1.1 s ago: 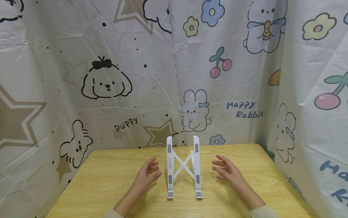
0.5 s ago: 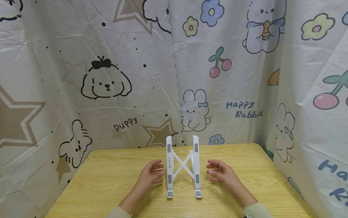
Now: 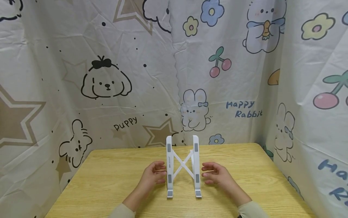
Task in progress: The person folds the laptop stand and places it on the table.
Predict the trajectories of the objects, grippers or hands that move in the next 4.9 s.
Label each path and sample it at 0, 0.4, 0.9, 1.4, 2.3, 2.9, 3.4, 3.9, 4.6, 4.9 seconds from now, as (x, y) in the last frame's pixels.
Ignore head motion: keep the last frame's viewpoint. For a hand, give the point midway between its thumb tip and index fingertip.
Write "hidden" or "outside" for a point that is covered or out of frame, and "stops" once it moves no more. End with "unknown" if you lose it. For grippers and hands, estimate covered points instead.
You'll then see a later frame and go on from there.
left hand: (165, 166) (168, 167) (169, 168) (169, 168) (171, 167) (176, 167) (180, 167) (181, 167) (182, 169) (182, 178)
right hand: (202, 168) (199, 169) (198, 168) (198, 168) (196, 168) (194, 169) (192, 169) (190, 169) (192, 168) (196, 150)

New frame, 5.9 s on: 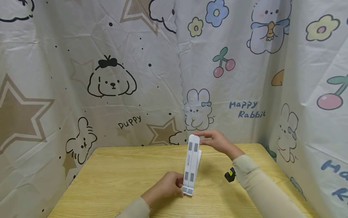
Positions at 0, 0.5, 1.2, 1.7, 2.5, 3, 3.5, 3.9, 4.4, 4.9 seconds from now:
white folding laptop stand: (191, 165) (195, 165) (197, 166) (197, 165) (196, 166) (196, 165) (196, 166) (198, 167) stops
left hand: (184, 187) (187, 186) (188, 186) (180, 177) (178, 174) (180, 171) (197, 156) (201, 153) stops
right hand: (195, 138) (200, 137) (205, 141) (208, 143) (207, 145) (210, 148) (222, 165) (222, 170) (223, 174) (223, 180)

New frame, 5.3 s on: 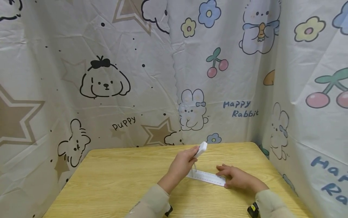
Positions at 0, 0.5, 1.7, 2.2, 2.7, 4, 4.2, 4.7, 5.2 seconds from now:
white folding laptop stand: (195, 167) (195, 169) (195, 171) (192, 173) (188, 175) (182, 176) stops
left hand: (197, 151) (195, 153) (195, 154) (190, 156) (186, 157) (179, 156) (176, 158) (177, 171) (178, 174)
right hand: (218, 179) (216, 186) (207, 185) (202, 187) (195, 189) (188, 177) (187, 172) (184, 173) (184, 175)

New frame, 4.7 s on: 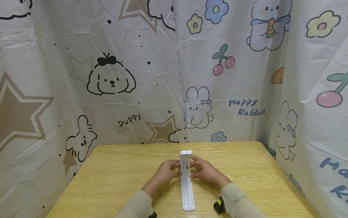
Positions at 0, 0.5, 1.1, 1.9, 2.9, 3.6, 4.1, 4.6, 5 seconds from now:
left hand: (181, 169) (182, 172) (181, 173) (181, 168) (180, 164) (181, 158) stops
right hand: (189, 171) (188, 173) (189, 173) (188, 169) (187, 164) (187, 158) stops

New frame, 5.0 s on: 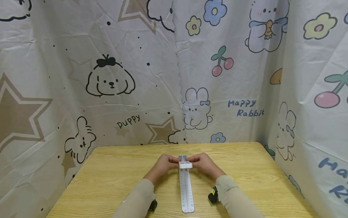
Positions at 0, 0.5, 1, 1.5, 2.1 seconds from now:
left hand: (180, 162) (181, 166) (181, 167) stops
right hand: (186, 161) (186, 165) (186, 167) stops

